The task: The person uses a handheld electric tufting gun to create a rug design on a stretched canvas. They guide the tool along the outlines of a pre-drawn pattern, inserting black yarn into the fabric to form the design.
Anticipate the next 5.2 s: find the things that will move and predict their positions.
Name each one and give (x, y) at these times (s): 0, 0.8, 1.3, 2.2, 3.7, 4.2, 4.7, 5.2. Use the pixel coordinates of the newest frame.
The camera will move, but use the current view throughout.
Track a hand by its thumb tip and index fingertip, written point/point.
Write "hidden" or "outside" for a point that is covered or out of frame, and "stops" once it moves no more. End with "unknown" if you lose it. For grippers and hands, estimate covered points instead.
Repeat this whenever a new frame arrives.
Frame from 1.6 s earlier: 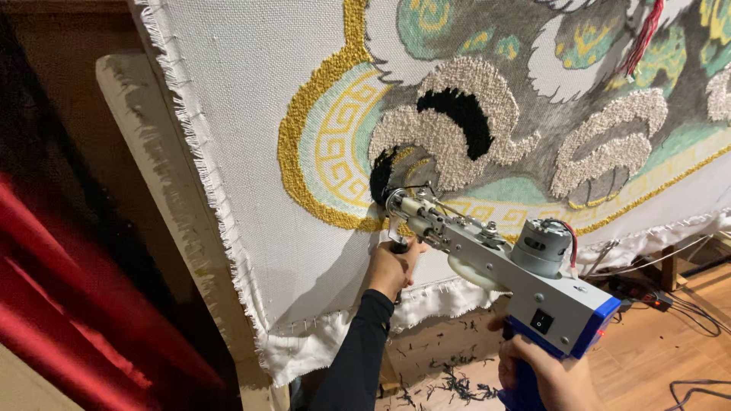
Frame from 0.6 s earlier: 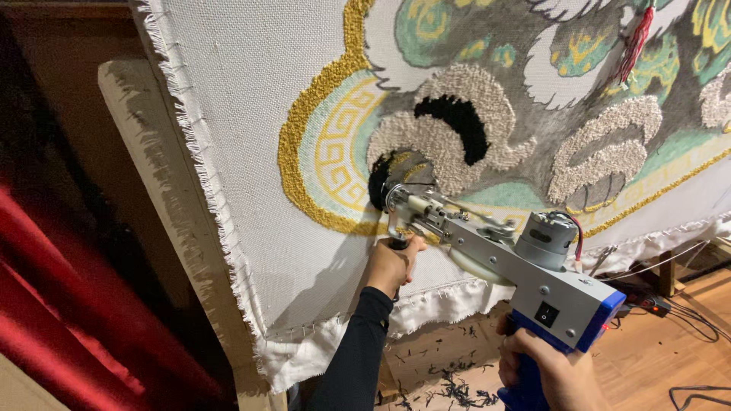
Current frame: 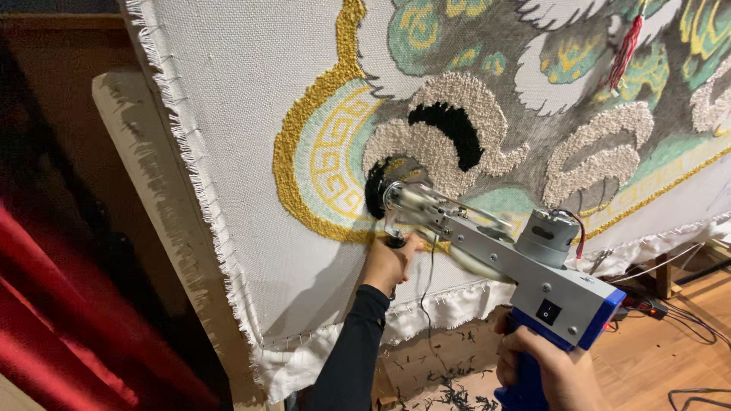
grey and blue tufting gun: (520, 267) (528, 264) (535, 266) (631, 296) (549, 289) (534, 282) (499, 287) (513, 282)
left hand: (418, 237)/(417, 247) (418, 232)/(418, 240) (424, 239)/(422, 233) (477, 262)/(480, 268) (446, 284)/(448, 287) (439, 274)/(435, 271) (428, 266)/(427, 272) (431, 272)/(428, 279)
right hand: (513, 332)/(503, 329) (522, 333)/(504, 325) (530, 333)/(506, 323) (659, 391)/(606, 340) (581, 365)/(547, 337) (556, 348)/(528, 332) (513, 353)/(518, 345) (526, 348)/(511, 329)

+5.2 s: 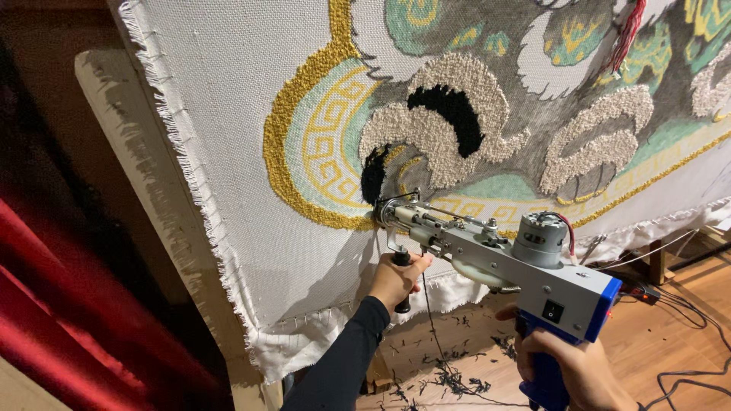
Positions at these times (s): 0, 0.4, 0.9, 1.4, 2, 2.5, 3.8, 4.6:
grey and blue tufting gun: (513, 269) (513, 270) (506, 271) (506, 271) (510, 265) (517, 258) (526, 249) (529, 245)
left hand: (429, 260)/(426, 267) (429, 258)/(426, 260) (422, 250)/(420, 246) (423, 246)/(417, 242) (422, 243)/(419, 253) (423, 237)/(418, 234) (427, 228)/(424, 224) (426, 224)/(425, 215)
right hand: (526, 337)/(510, 317) (525, 332)/(510, 318) (512, 336)/(505, 333) (512, 334)/(505, 331) (517, 329)/(503, 325) (521, 320)/(505, 310) (526, 323)/(509, 316) (531, 314)/(519, 313)

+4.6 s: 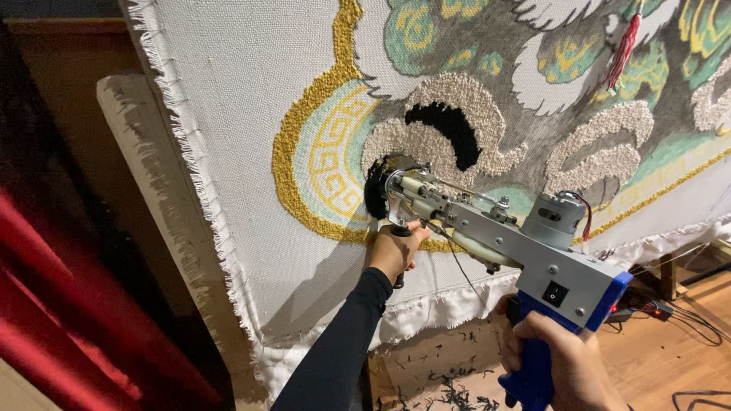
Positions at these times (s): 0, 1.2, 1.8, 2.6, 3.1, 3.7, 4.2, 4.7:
grey and blue tufting gun: (524, 251) (598, 274) (584, 292) (553, 288) (543, 283) (511, 274) (507, 273) (507, 269)
left hand: (426, 232)/(425, 224) (462, 252)/(468, 260) (456, 274)/(462, 280) (448, 283)/(453, 286) (447, 276)/(448, 283) (431, 263)/(434, 273) (428, 260)/(424, 256) (423, 256)/(420, 249)
right hand: (526, 317)/(515, 317) (630, 369)/(581, 328) (617, 380)/(573, 342) (588, 368)/(550, 337) (573, 360)/(541, 332) (527, 336)/(505, 323) (520, 330)/(503, 332) (514, 335)/(498, 328)

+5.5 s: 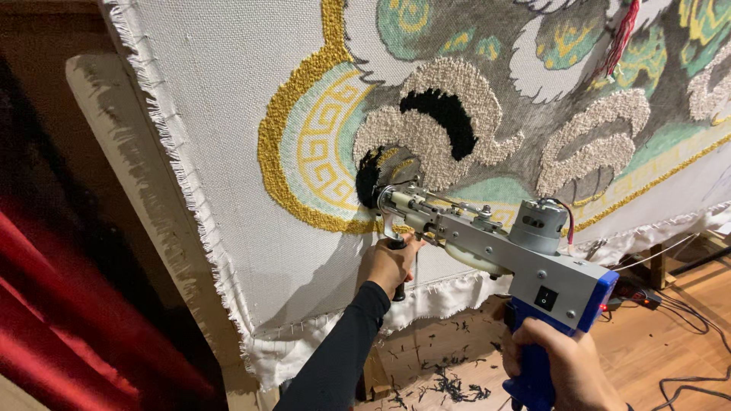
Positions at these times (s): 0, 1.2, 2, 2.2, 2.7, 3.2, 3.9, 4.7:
grey and blue tufting gun: (514, 258) (522, 240) (523, 234) (525, 234) (529, 233) (530, 234) (535, 237) (601, 272)
left hand: (422, 241)/(418, 237) (423, 229)/(418, 220) (420, 217)/(423, 218) (419, 219)/(420, 219) (420, 219)/(419, 207) (420, 216)/(418, 215) (421, 220)/(421, 214) (463, 246)/(470, 252)
right hand: (521, 333)/(515, 326) (526, 313)/(505, 298) (526, 310)/(511, 300) (529, 314)/(509, 300) (531, 315)/(515, 305) (533, 314)/(514, 305) (533, 315)/(521, 311) (632, 374)/(598, 341)

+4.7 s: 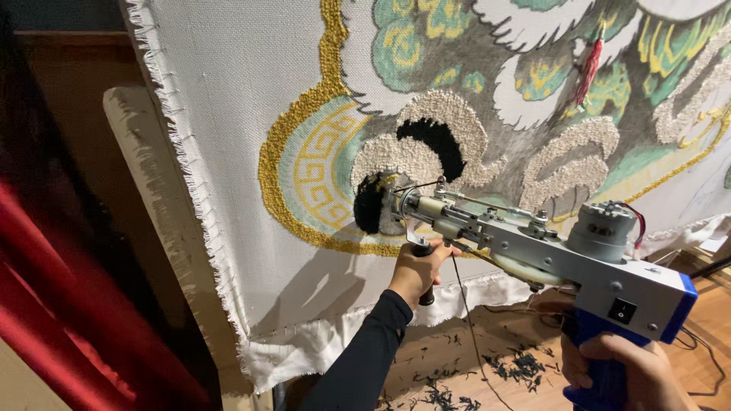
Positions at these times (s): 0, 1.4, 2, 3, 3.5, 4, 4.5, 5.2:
grey and blue tufting gun: (564, 264) (535, 278) (528, 273) (486, 273) (496, 267) (498, 265) (495, 263) (492, 266)
left hand: (450, 245)/(456, 251) (443, 277)/(446, 284) (437, 273)/(441, 279) (418, 258)/(425, 266) (423, 265)/(423, 274) (424, 270)/(421, 276) (422, 272)/(418, 277) (420, 259)/(416, 254)
right hand: (590, 348)/(566, 324) (566, 352)/(532, 324) (558, 344)/(523, 321) (500, 332)/(490, 307) (512, 324)/(500, 306) (512, 323)/(492, 299) (509, 321)/(494, 304) (502, 323)/(494, 312)

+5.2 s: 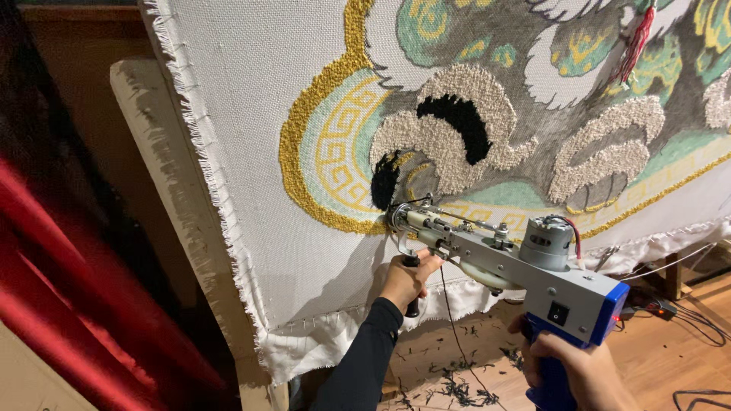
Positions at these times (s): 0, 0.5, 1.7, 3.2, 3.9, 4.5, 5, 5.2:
grey and blue tufting gun: (521, 273) (520, 271) (529, 259) (538, 240) (548, 240) (547, 238) (552, 238) (555, 241)
left hand: (439, 261)/(433, 253) (434, 254)/(426, 254) (441, 241)/(428, 231) (441, 232)/(430, 223) (447, 229)/(436, 220) (447, 227)/(434, 219) stops
right hand: (534, 341)/(523, 326) (535, 338)/(522, 330) (538, 333)/(519, 322) (545, 316)/(524, 308) (553, 318)/(526, 308) (554, 320)/(534, 313) (556, 317)/(531, 307) (561, 321)/(533, 306)

